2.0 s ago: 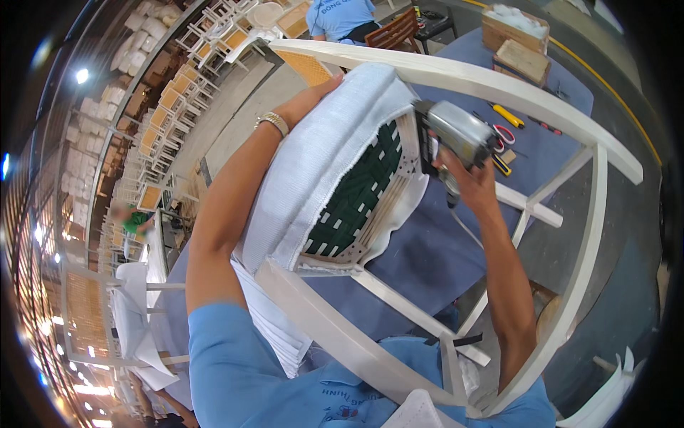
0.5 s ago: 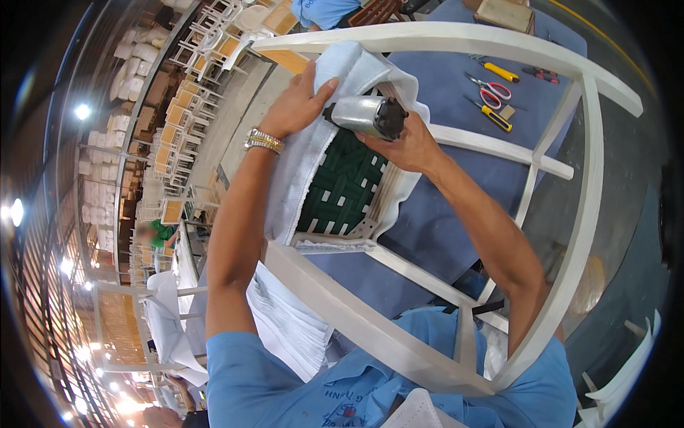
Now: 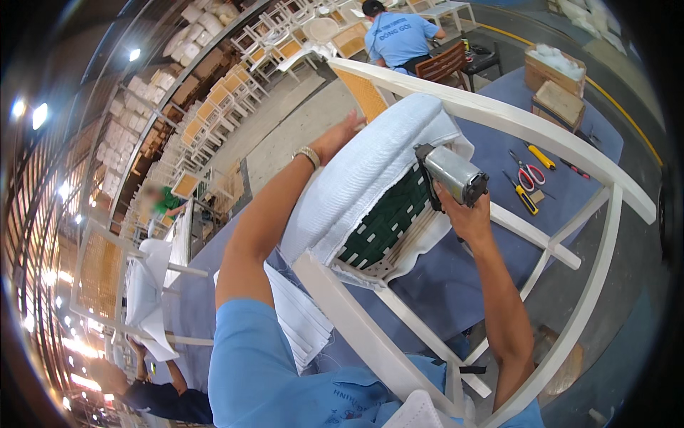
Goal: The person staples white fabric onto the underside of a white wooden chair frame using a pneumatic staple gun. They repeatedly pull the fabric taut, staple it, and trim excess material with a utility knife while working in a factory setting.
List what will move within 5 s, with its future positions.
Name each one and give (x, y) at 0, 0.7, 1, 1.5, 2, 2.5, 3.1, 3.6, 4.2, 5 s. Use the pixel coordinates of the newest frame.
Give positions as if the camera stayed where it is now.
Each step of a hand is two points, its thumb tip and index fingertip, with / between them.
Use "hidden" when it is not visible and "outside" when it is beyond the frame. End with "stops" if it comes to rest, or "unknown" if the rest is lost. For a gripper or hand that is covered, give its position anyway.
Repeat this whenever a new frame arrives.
white wooden chair with fabric-covered seat: (387, 214) (387, 217) (385, 219) (385, 222) (385, 216) (382, 222) (381, 224) (377, 227) (384, 225) (380, 229)
silver pneumatic staple gun: (451, 174) (427, 179) (425, 181) (426, 180) (445, 179) (417, 187) (413, 196) (406, 199) (437, 195) (405, 207)
left hand: (359, 109)/(371, 122) (387, 168)/(373, 112) (386, 169)/(373, 113) (386, 192)/(390, 128) (369, 134)/(365, 124) (376, 178)/(356, 124) (371, 181)/(355, 125) (366, 189)/(358, 127) (352, 147)/(351, 151) (363, 194)/(345, 136)
right hand: (436, 185)/(441, 169) (417, 196)/(422, 181) (414, 198)/(420, 181) (418, 194)/(423, 181) (427, 193)/(433, 181) (406, 208)/(411, 194) (403, 215)/(410, 199) (396, 222)/(404, 202) (420, 214)/(423, 202) (394, 228)/(402, 212)

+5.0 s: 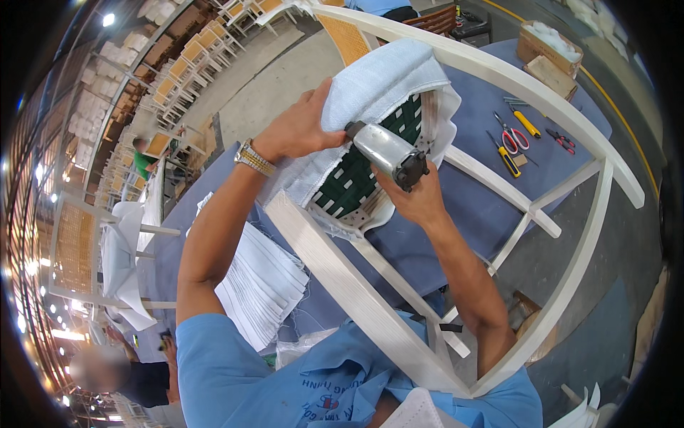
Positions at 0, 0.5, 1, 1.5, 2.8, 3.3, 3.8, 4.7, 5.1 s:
white wooden chair with fabric-covered seat: (358, 177) (353, 180) (345, 188) (370, 167) (354, 161) (402, 181) (410, 173) (394, 158) (386, 164)
silver pneumatic staple gun: (387, 153) (380, 166) (376, 169) (395, 169) (438, 200) (522, 314) (554, 337) (533, 157) (540, 160)
left hand: (341, 139)/(325, 80) (336, 148)/(330, 79) (343, 167)/(348, 97) (282, 90)/(300, 100) (406, 292)/(404, 216) (384, 218)/(370, 186) (340, 210)/(320, 181) (325, 237)/(263, 217) (346, 234)/(278, 214)
right hand: (375, 175)/(383, 158) (372, 188)/(378, 164) (370, 189)/(375, 162) (390, 182)/(395, 168) (428, 209)/(432, 199) (514, 310)/(518, 294) (546, 335)/(549, 333) (539, 164)/(537, 151) (465, 4)/outside

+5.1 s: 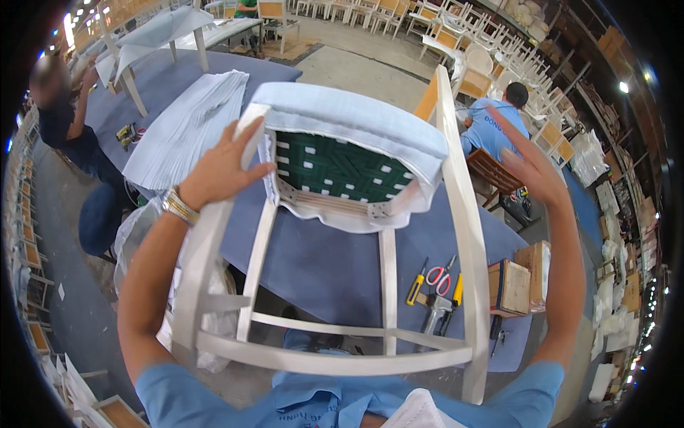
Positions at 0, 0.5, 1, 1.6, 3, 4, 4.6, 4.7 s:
white wooden chair with fabric-covered seat: (337, 169) (318, 160) (339, 165) (345, 172) (346, 177) (360, 177) (449, 249) (448, 243)
left hand: (268, 168)/(258, 115) (274, 169)/(262, 113) (262, 158)/(254, 112) (262, 155)/(255, 113) (243, 146)/(245, 114) (415, 381)/(417, 332) (422, 370)/(428, 342) (420, 370)/(431, 343)
right hand: (500, 152)/(492, 109) (321, 56)/(325, 64) (345, 62)/(341, 63) (392, 97)/(392, 87) (487, 249)/(493, 230) (376, 341)/(373, 345) (377, 342)/(381, 340) (398, 315)/(405, 307)

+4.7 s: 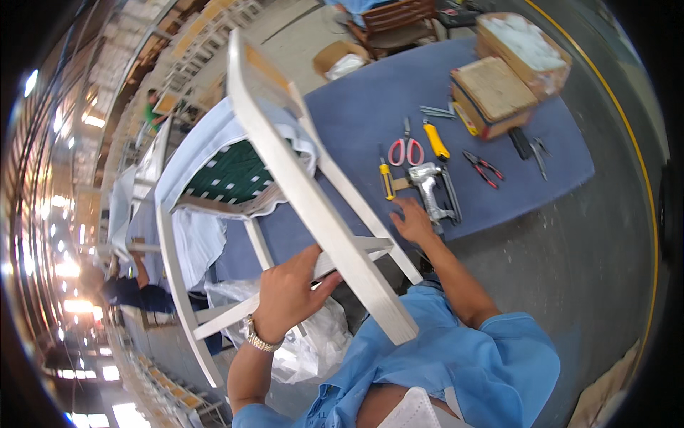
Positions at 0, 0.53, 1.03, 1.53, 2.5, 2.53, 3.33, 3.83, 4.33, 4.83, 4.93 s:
white wooden chair with fabric-covered seat: (233, 177) (230, 170) (251, 159) (251, 157) (256, 164) (256, 163) (257, 164) (250, 172) stops
yellow and black screwdriver: (386, 178) (384, 154) (240, 98) (238, 96) (253, 97) (254, 96) (245, 91) (251, 88) (389, 129) (411, 149) (411, 149)
left hand: (340, 278)/(325, 247) (221, 174)/(210, 143) (239, 88)/(241, 86) (238, 94)/(238, 93) (238, 97)/(239, 95) (237, 97)/(238, 95) (241, 94)/(240, 97) (231, 77)/(235, 82) (139, 167)/(138, 170) (154, 175)/(156, 172) (176, 150)/(178, 152)
right hand: (395, 217)/(398, 203) (394, 175)/(392, 160) (261, 98)/(254, 74) (258, 96)/(255, 84) (268, 94)/(274, 92) (267, 91)/(272, 91) (259, 80)/(275, 83) (262, 85)/(268, 91) (395, 133)/(405, 133) (373, 159)/(375, 156) (368, 171)/(371, 170)

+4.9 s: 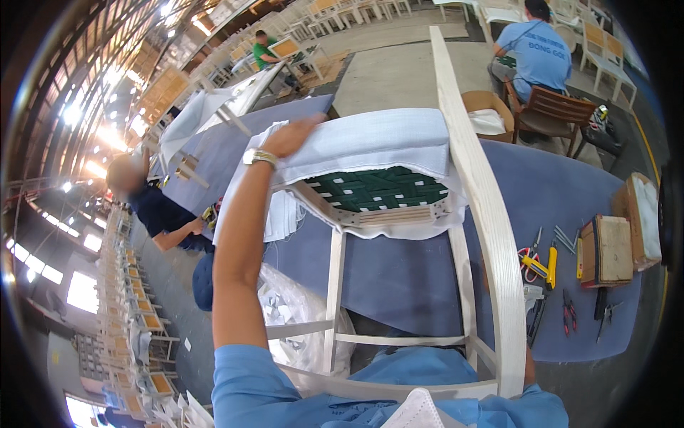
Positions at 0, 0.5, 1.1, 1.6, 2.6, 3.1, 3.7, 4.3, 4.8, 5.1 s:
white wooden chair with fabric-covered seat: (376, 190) (389, 196) (391, 199) (365, 180) (312, 178) (298, 182) (279, 194) (373, 193) (364, 203) (374, 206)
left hand: (312, 119)/(307, 119) (444, 157)/(417, 110) (444, 187)/(451, 149) (493, 252)/(500, 265) (187, 192)/(226, 183) (141, 214)/(197, 202) (136, 242)/(180, 225) (226, 206)/(273, 199) (246, 223)/(285, 218) (256, 237)/(286, 244)
right hand: (484, 259)/(484, 257) (477, 290)/(475, 293) (476, 347)/(477, 347) (469, 356)/(462, 361) (458, 331)/(463, 304) (429, 281)/(426, 252) (398, 329)/(410, 286) (484, 344)/(509, 293) (508, 289)/(513, 253) (540, 299)/(545, 251)

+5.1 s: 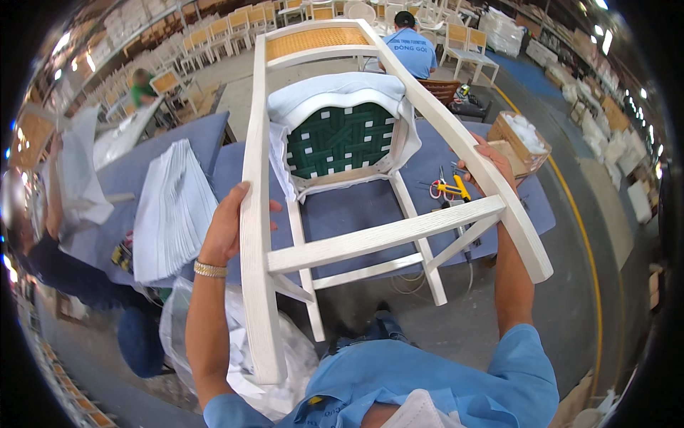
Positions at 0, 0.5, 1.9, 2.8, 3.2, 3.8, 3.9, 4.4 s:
white wooden chair with fabric-covered seat: (340, 141) (358, 135) (355, 141) (356, 139) (353, 139) (342, 134) stops
silver pneumatic staple gun: (462, 230) (462, 230) (422, 307) (409, 114) (406, 114) (403, 117) stops
left hand: (245, 181)/(269, 192) (268, 19)/outside (397, 101)/(384, 80) (387, 103)/(381, 76) (380, 103)/(381, 75) (378, 71)/(373, 66) (378, 75)/(368, 74) (375, 104)/(373, 74)
right hand: (479, 146)/(464, 132) (474, 162)/(463, 150) (420, 327)/(427, 306) (394, 127)/(398, 126) (388, 127)/(393, 125) (383, 130)/(390, 129) stops

